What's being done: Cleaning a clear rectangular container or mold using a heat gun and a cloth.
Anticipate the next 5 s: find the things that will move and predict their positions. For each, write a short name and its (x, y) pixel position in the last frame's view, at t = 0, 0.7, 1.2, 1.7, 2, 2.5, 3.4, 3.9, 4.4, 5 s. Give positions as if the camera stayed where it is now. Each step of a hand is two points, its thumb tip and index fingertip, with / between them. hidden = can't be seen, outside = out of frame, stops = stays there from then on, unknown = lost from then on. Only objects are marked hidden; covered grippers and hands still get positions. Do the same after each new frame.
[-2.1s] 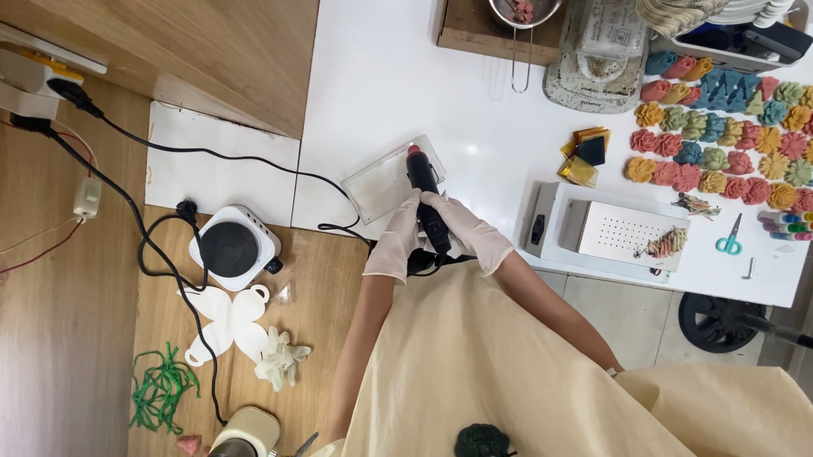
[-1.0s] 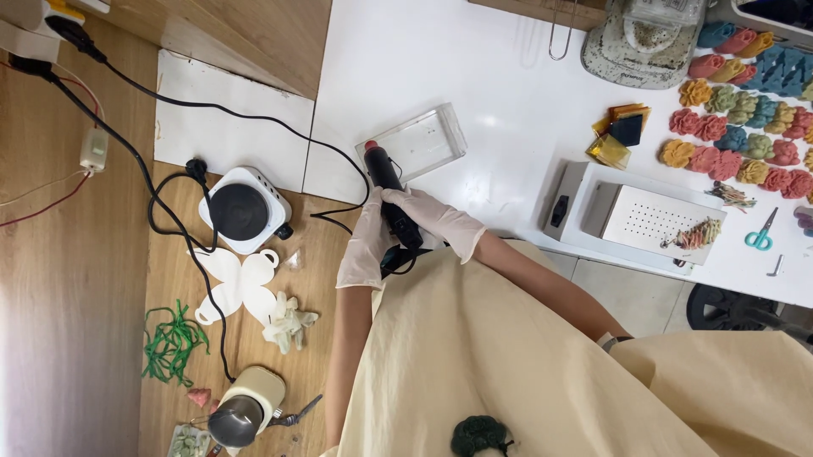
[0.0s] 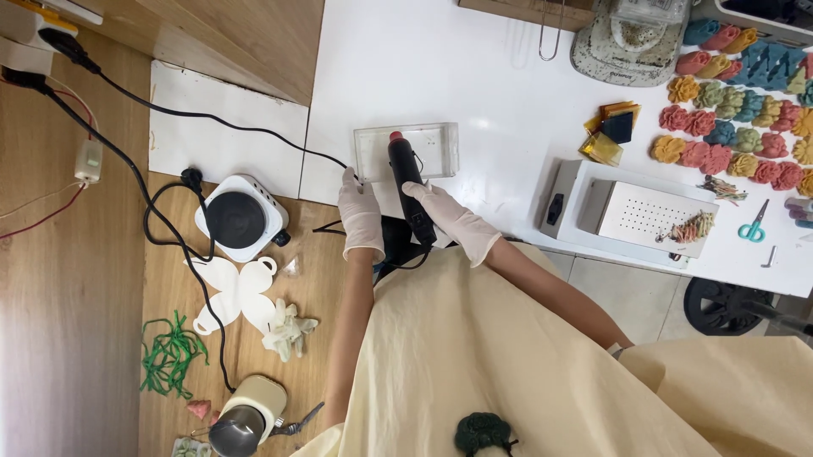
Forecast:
black heat gun with red nozzle: (410, 185) (413, 181) (411, 182) (399, 191) (412, 183) (409, 188) (437, 173) (435, 174) (433, 171) (427, 176)
left hand: (367, 183)/(351, 168) (371, 183)/(370, 183) (372, 184)/(372, 183) (373, 184)/(374, 183) (373, 184)/(373, 184) (375, 184)/(376, 185) (387, 193)/(387, 197) (391, 185)/(390, 194) (411, 193)/(415, 200) (427, 209)/(429, 187)
right hand: (405, 186)/(406, 200) (408, 180)/(408, 197) (406, 182)/(408, 198) (394, 189)/(395, 201) (407, 181)/(408, 198) (406, 183)/(407, 202) (433, 168)/(433, 191) (432, 169)/(431, 192) (433, 163)/(429, 186) (424, 177)/(421, 193)

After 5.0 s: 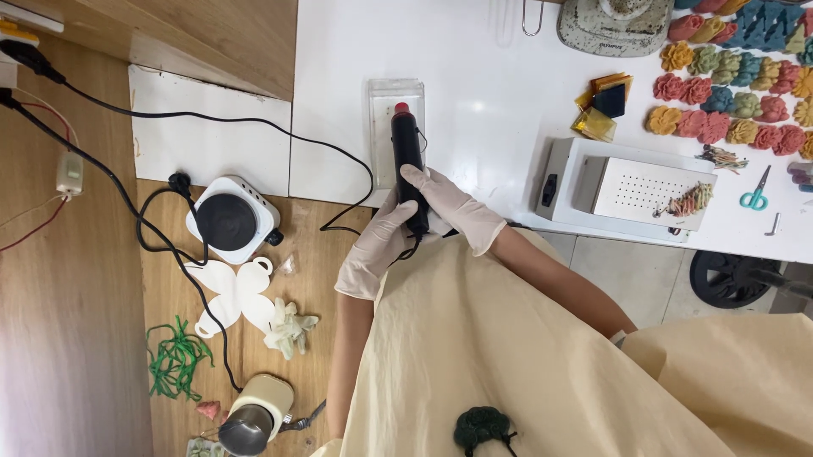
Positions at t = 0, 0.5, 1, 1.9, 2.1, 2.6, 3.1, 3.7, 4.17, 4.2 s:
black heat gun with red nozzle: (409, 168) (382, 177) (331, 154) (325, 141) stops
clear rectangular container: (395, 135) (395, 135) (395, 135) (391, 127) (389, 125) (385, 128) (392, 124) (385, 115) stops
white wiping cloth: hidden hidden (448, 116) (378, 101) (373, 96) (371, 109) (388, 148) (406, 155) (399, 165) (399, 165)
left hand: (410, 201)/(412, 178) (397, 229)/(391, 192) (353, 198)/(331, 177) (404, 185)/(378, 191) (400, 186)/(373, 187) (401, 186)/(364, 187) (402, 185)/(364, 184) (382, 182)/(385, 168) (379, 185)/(374, 164) (378, 186)/(372, 164)
right hand: (406, 168)/(405, 185) (378, 197)/(384, 198) (440, 125)/(447, 117) (378, 118)/(369, 97) (373, 116)/(364, 96) (379, 132)/(362, 115) (396, 151)/(381, 142) (423, 153)/(405, 141) (426, 159)/(414, 153) (426, 158)/(416, 154)

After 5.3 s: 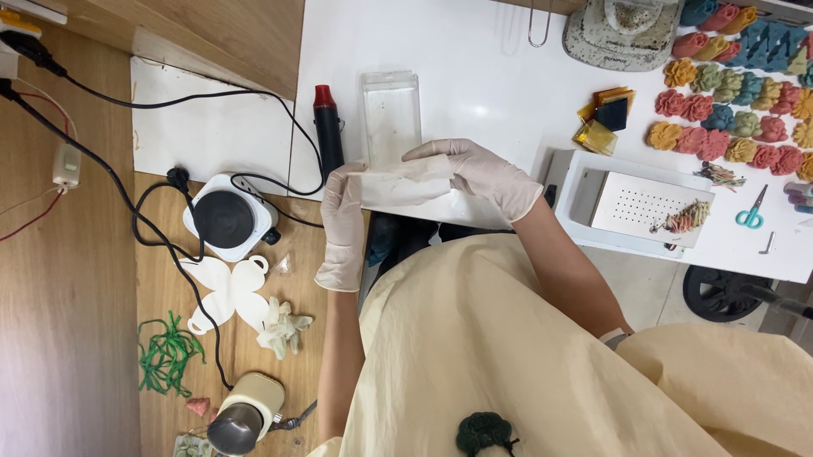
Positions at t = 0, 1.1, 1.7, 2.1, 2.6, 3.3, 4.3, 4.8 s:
clear rectangular container: (391, 124) (391, 124) (391, 124) (391, 124) (391, 124) (408, 124) (388, 113) (395, 122)
white wiping cloth: (401, 183) (417, 185) (435, 195) (427, 178) (410, 156) (390, 87) (377, 117) (384, 125)
left hand: (358, 178)/(362, 171) (371, 184)/(377, 177) (396, 198)/(358, 162) (403, 199)/(402, 189) (413, 197)/(404, 185) (408, 178)/(370, 162) (391, 176)/(357, 163) (387, 174)/(360, 161)
right hand: (421, 165)/(407, 160) (431, 146)/(425, 153) (446, 184)/(446, 125) (448, 164)/(456, 152) (432, 141)/(431, 142) (376, 87)/(386, 74) (356, 139)/(369, 114) (377, 154)/(381, 117)

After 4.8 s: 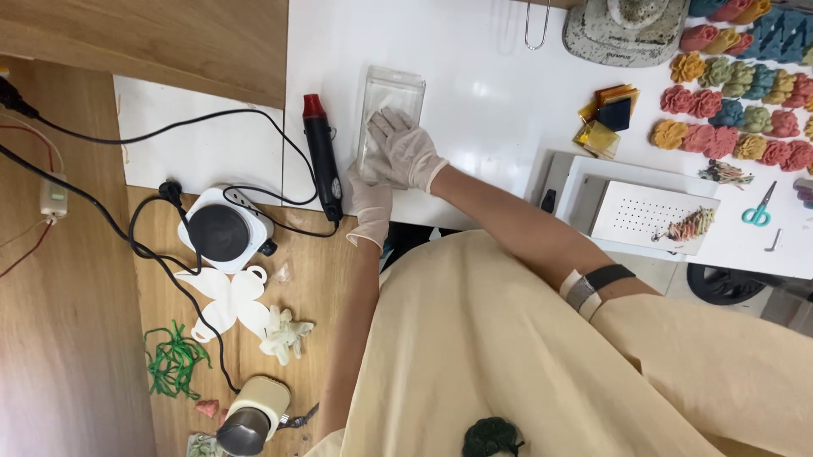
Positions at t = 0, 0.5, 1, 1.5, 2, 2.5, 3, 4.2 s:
clear rectangular container: (389, 122) (391, 125) (412, 133) (424, 136) (424, 119) (425, 120) (426, 124) (422, 134)
white wiping cloth: (377, 127) (369, 161) (386, 148) (395, 145) (385, 150) (379, 161) (391, 154) (406, 84)
left hand: (382, 175)/(353, 161) (384, 185)/(357, 161) (388, 180)/(374, 163) (396, 181)/(375, 150) (401, 169)/(385, 153) (409, 178)/(386, 160) (408, 181)/(381, 157) (412, 186)/(385, 167)
right hand: (370, 158)/(373, 118) (380, 175)/(371, 151) (403, 111)/(378, 135) (417, 104)/(390, 132) (376, 160)/(384, 150) (379, 155)/(382, 156) (389, 136)/(405, 135) (400, 83)/(407, 88)

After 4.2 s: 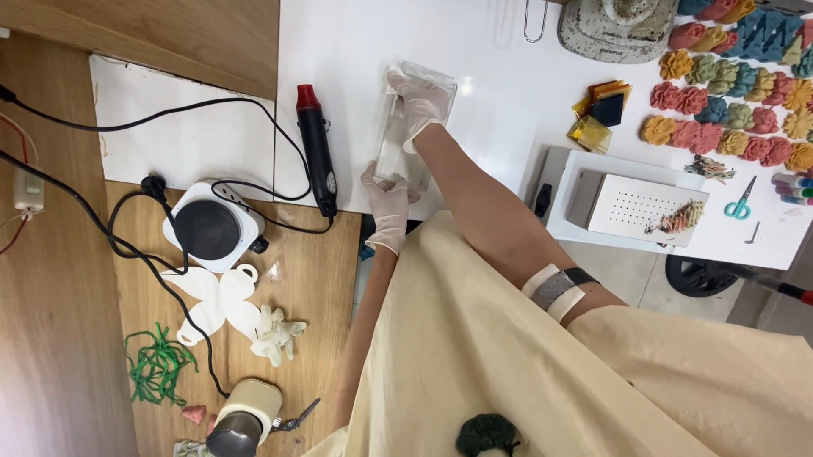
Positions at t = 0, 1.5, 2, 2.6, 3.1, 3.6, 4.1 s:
black heat gun with red nozzle: (316, 150) (316, 150) (316, 139) (324, 203) (326, 212) (345, 201) (347, 199)
clear rectangular container: (414, 129) (384, 119) (384, 119) (396, 122) (390, 127) stops
white wiping cloth: (398, 79) (424, 123) (447, 130) (462, 120) (438, 151) (432, 163) (428, 166)
left hand: (404, 183)/(375, 164) (412, 179)/(396, 179) (307, 185)/(325, 172) (290, 243)/(309, 231) (305, 240)/(302, 229) (320, 220)/(320, 207) (306, 209)/(324, 203)
right hand: (391, 77)/(398, 84) (431, 120)/(426, 123) (468, 119)/(454, 117) (469, 119)/(467, 112) (449, 151)/(448, 147) (443, 161)/(445, 169) (444, 165)/(442, 168)

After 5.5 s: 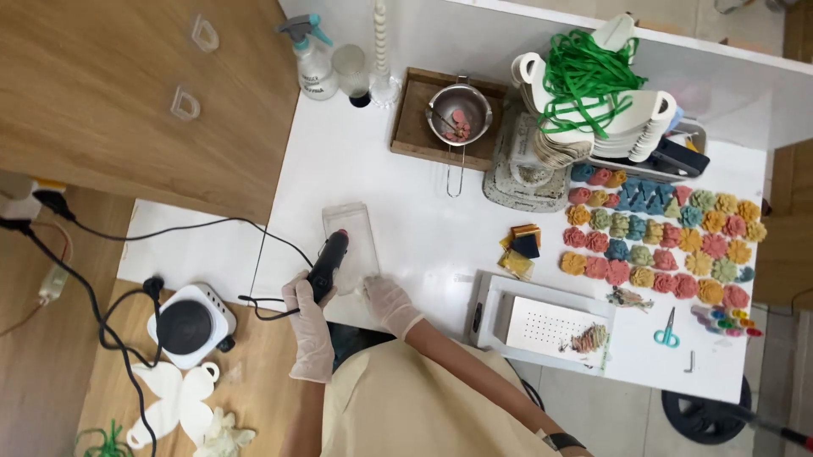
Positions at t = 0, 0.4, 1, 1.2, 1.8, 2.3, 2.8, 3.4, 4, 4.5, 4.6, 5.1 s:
black heat gun with red nozzle: (325, 265) (322, 258) (338, 275) (348, 276) (335, 270) (331, 263) (338, 262) (342, 264) (351, 264) (341, 249) (338, 246) (344, 249)
clear rectangular container: (351, 246) (365, 247) (366, 247) (367, 248) (363, 244) (365, 249) (367, 246) (366, 243) (369, 243) (367, 245) stops
left hand: (302, 281)/(309, 272) (290, 272)/(300, 265) (318, 290)/(324, 279) (337, 291)/(342, 274) (324, 289)/(341, 279) (335, 290)/(338, 287) (338, 296)/(344, 294) (342, 297)/(342, 268) (349, 297)/(354, 275) (344, 281)/(347, 283) (342, 277)/(343, 280) (350, 286)/(352, 270)
right hand: (363, 286)/(366, 287) (368, 290)/(375, 288) (369, 294)/(374, 292) (369, 301)/(374, 295) (370, 293)/(375, 284) (366, 300)/(372, 290) (378, 294)/(379, 287) (367, 304)/(373, 287) (377, 286)/(378, 292) (362, 304)/(367, 297) (362, 305)/(367, 298) (357, 298)/(364, 291)

